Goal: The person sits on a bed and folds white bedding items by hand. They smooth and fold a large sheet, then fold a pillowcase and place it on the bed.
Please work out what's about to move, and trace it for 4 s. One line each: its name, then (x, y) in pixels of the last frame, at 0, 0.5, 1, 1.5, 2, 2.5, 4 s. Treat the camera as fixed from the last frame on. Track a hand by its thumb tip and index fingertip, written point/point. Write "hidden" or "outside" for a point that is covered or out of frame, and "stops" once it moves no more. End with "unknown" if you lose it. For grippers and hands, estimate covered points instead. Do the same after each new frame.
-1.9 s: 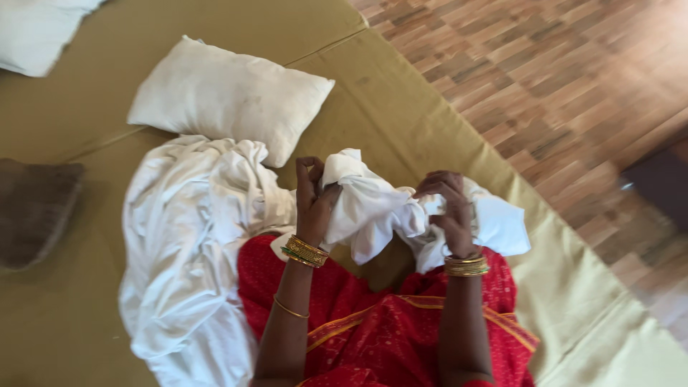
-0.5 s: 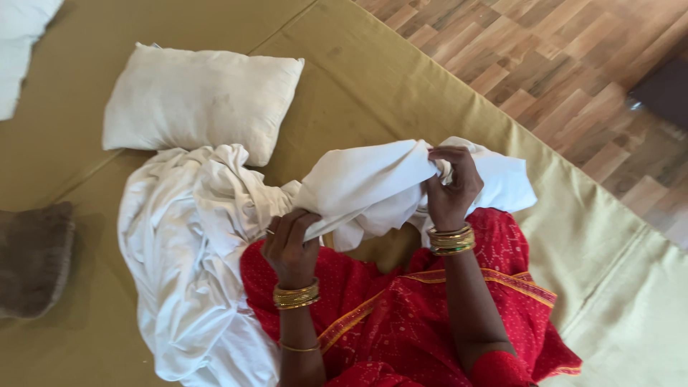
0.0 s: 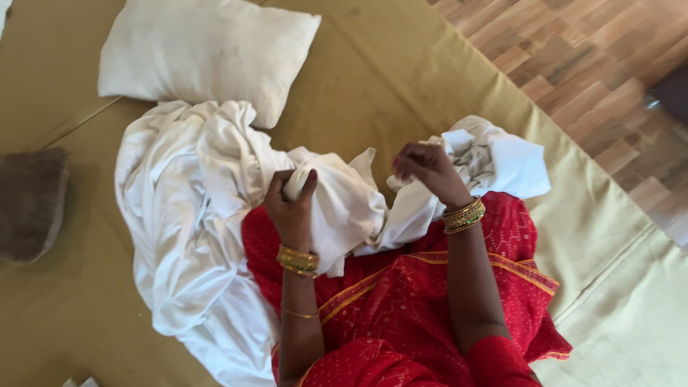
white pillowcase: (342, 210) (319, 192) (374, 154) (369, 152) (353, 163) (356, 193) (313, 142)
left hand: (314, 174)/(301, 178) (270, 162)/(262, 161) (315, 172)/(294, 160) (304, 184)/(299, 166) (281, 165)/(254, 153) (358, 177)/(358, 170) (241, 62)/(246, 78)
right hand: (400, 158)/(397, 162) (368, 196)/(372, 185) (463, 130)/(450, 123) (398, 175)/(396, 157) (447, 139)/(458, 115) (373, 182)/(378, 163) (380, 195)/(382, 179)

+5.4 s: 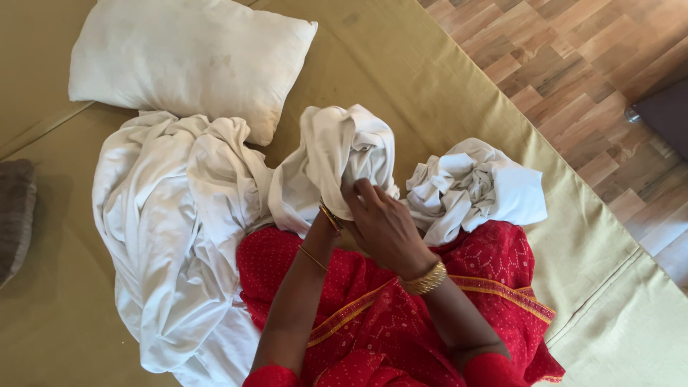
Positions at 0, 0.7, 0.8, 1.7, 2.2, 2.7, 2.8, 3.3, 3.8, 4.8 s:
white pillowcase: (339, 159) (355, 176) (369, 175) (358, 162) (437, 128) (428, 143) (418, 150) (421, 4) (340, 129) (311, 156)
left hand: (360, 148)/(372, 140) (351, 163)/(364, 159) (346, 161)/(358, 158) (388, 215)/(373, 186) (357, 150)/(346, 119) (305, 164)/(308, 146) (307, 154)/(313, 138) (230, 73)/(244, 2) (344, 201)/(346, 199) (349, 142)/(344, 143)
right hand: (346, 223)/(348, 187) (438, 144)/(439, 147) (463, 133)/(467, 138) (429, 126)/(428, 111) (522, 101)/(555, 77) (536, 95)/(556, 71) (499, 92)/(509, 67) (585, 46)/(591, 24) (434, 158)/(429, 153) (388, 157)/(384, 150)

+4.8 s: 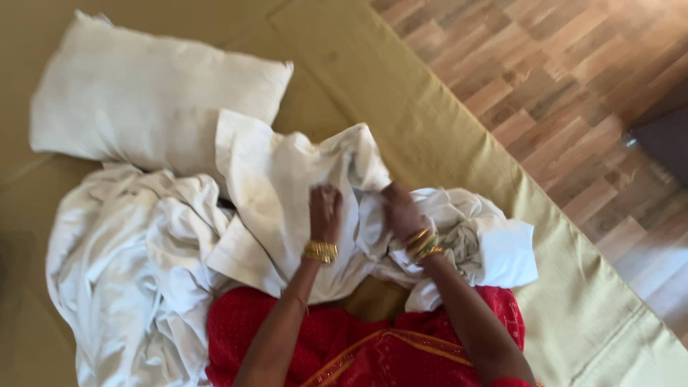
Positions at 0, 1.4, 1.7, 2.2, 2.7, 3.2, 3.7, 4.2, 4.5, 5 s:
white pillowcase: (301, 204) (306, 212) (331, 190) (392, 183) (358, 192) (346, 203) (347, 208) (344, 198) (339, 198) (353, 294)
left hand: (343, 193)/(337, 192) (223, 125)/(225, 132) (275, 65)/(272, 69) (416, 140)/(410, 132) (288, 234)/(276, 228) (300, 253)/(290, 243) (299, 252)/(299, 254) (289, 250)/(287, 247) (278, 246)/(277, 246) (199, 304)/(180, 298)
right hand: (386, 201)/(382, 193) (386, 206)/(392, 196) (449, 185)/(451, 177) (546, 185)/(556, 183) (348, 200)/(350, 183) (308, 261)/(307, 254) (307, 280)/(297, 273) (363, 253)/(357, 240) (410, 265)/(407, 250) (523, 306)/(529, 297)

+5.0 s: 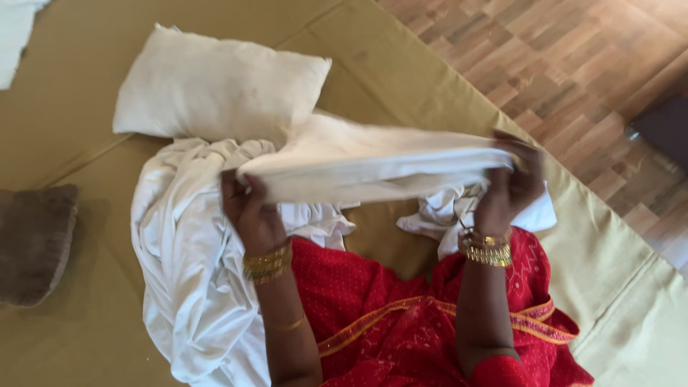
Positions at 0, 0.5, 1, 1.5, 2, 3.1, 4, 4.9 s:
white pillowcase: (371, 159) (366, 151) (375, 123) (374, 170) (367, 176) (376, 180) (383, 155) (375, 134)
left hand: (260, 178)/(248, 171) (261, 96)/(252, 93) (287, 159)/(276, 151) (338, 188)/(332, 177) (354, 188)/(341, 164) (326, 211)/(315, 193) (312, 181)/(310, 172) (379, 144)/(375, 119)
right hand: (494, 161)/(495, 148) (479, 69)/(460, 52) (457, 144)/(455, 140) (380, 184)/(379, 177) (376, 164)/(386, 144) (405, 260)/(396, 226) (429, 173)/(432, 164) (379, 142)/(386, 125)

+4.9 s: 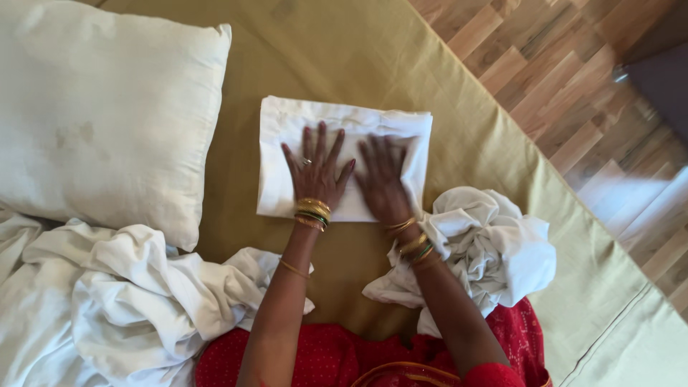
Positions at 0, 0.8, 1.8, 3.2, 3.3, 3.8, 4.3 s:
white pillowcase: (344, 159) (346, 197) (306, 267) (303, 249) (300, 250) (300, 257) (299, 246)
left hand: (350, 171)/(342, 130) (298, 220)/(274, 199) (260, 242)/(295, 237) (326, 277)/(289, 232) (314, 265)/(289, 230) (311, 257)/(310, 234) (340, 273)/(302, 231)
right hand: (351, 175)/(361, 146) (392, 212)/(429, 189) (284, 312)/(282, 287) (316, 221)/(326, 189) (320, 242)/(332, 210) (326, 299)/(320, 286) (319, 281)/(313, 264)

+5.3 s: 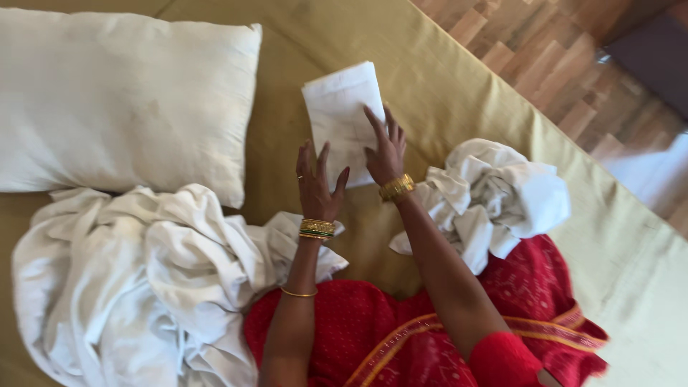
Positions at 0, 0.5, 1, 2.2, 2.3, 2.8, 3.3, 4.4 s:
white pillowcase: (346, 120) (385, 137) stops
white pillowcase: (475, 202) (483, 192) (467, 255) (445, 312) (448, 309) (453, 293) (480, 318) (439, 342)
left hand: (347, 172)/(327, 147) (427, 232)/(415, 201) (382, 253)/(398, 231) (384, 322)/(405, 284) (399, 325)/(415, 283) (354, 305)/(326, 280) (500, 324)/(494, 313) outside
right hand: (369, 154)/(365, 115) (433, 207)/(432, 186) (480, 329)/(478, 326) (459, 308)/(463, 285) (469, 304)/(471, 276) (556, 236)/(568, 229) (562, 306)/(590, 307) (477, 245)/(472, 232)

